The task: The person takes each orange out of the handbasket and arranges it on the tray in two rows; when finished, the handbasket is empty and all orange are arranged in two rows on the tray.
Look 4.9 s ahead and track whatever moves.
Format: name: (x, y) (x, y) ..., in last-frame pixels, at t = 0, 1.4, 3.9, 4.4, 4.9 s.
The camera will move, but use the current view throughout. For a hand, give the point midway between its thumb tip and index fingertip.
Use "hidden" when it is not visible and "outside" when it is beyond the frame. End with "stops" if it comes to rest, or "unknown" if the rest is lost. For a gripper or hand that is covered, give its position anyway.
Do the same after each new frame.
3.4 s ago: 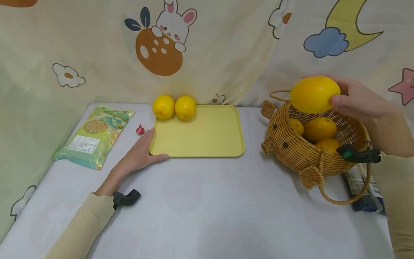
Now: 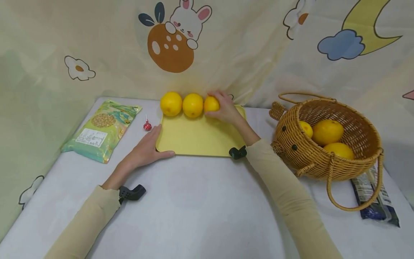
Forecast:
right hand: (208, 103) (227, 135) unknown

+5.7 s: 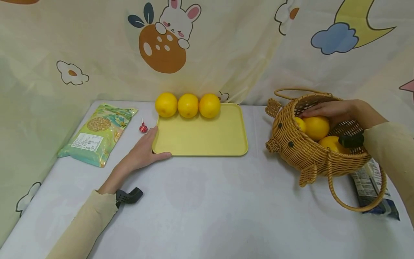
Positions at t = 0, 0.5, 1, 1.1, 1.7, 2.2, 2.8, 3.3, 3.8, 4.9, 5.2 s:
yellow orange: (316, 127) (316, 127) (316, 128) (316, 127) (317, 126) (323, 123) (298, 88) (255, 90) (228, 101) (221, 93) (229, 92)
right hand: (304, 117) (304, 117) (306, 119) (307, 120) (309, 119) (317, 118) (300, 78) (254, 79) (229, 92) (226, 79) (236, 78)

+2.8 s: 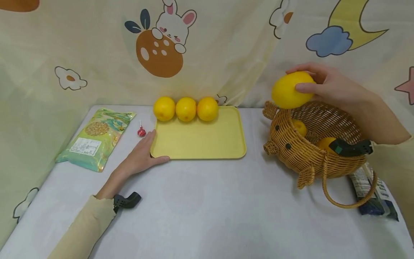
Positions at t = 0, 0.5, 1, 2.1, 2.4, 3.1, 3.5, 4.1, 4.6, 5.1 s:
yellow orange: (293, 90) (250, 93) (224, 104) (218, 96) (226, 95) (226, 100) (229, 104) stops
right hand: (295, 81) (249, 82) (225, 96) (223, 82) (233, 81) (233, 90) (233, 91) (233, 96) (235, 92) (234, 92)

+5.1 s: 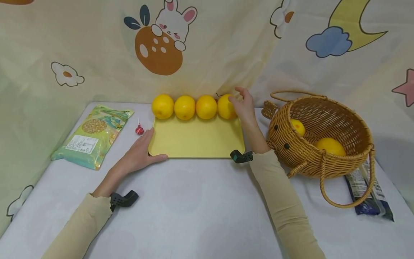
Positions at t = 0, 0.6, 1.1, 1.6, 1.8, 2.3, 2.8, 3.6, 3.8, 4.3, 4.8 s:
yellow orange: (297, 128) (297, 128) (297, 128) (297, 128) (297, 128) (297, 128) (297, 128) (297, 129) (297, 130) (299, 129) (309, 121)
right hand: (234, 91) (234, 88) (225, 80) (194, 110) (217, 136) (305, 107) (301, 109) (288, 120) (289, 122) (290, 121) (301, 115)

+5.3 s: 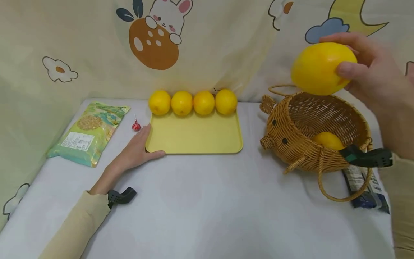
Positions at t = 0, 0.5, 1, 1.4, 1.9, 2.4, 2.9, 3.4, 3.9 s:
yellow orange: (323, 68) (261, 72) (180, 61) (150, 57) (152, 91) (154, 107) (158, 114) (156, 120) (156, 124)
right hand: (327, 55) (272, 56) unknown

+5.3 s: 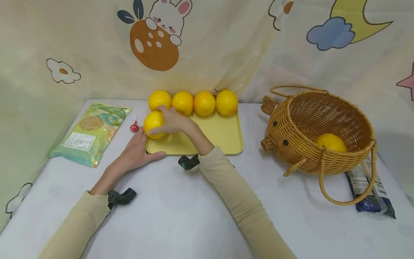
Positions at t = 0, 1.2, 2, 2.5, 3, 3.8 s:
right hand: (153, 120) (231, 165) (276, 148) (313, 104) (302, 124) (298, 143)

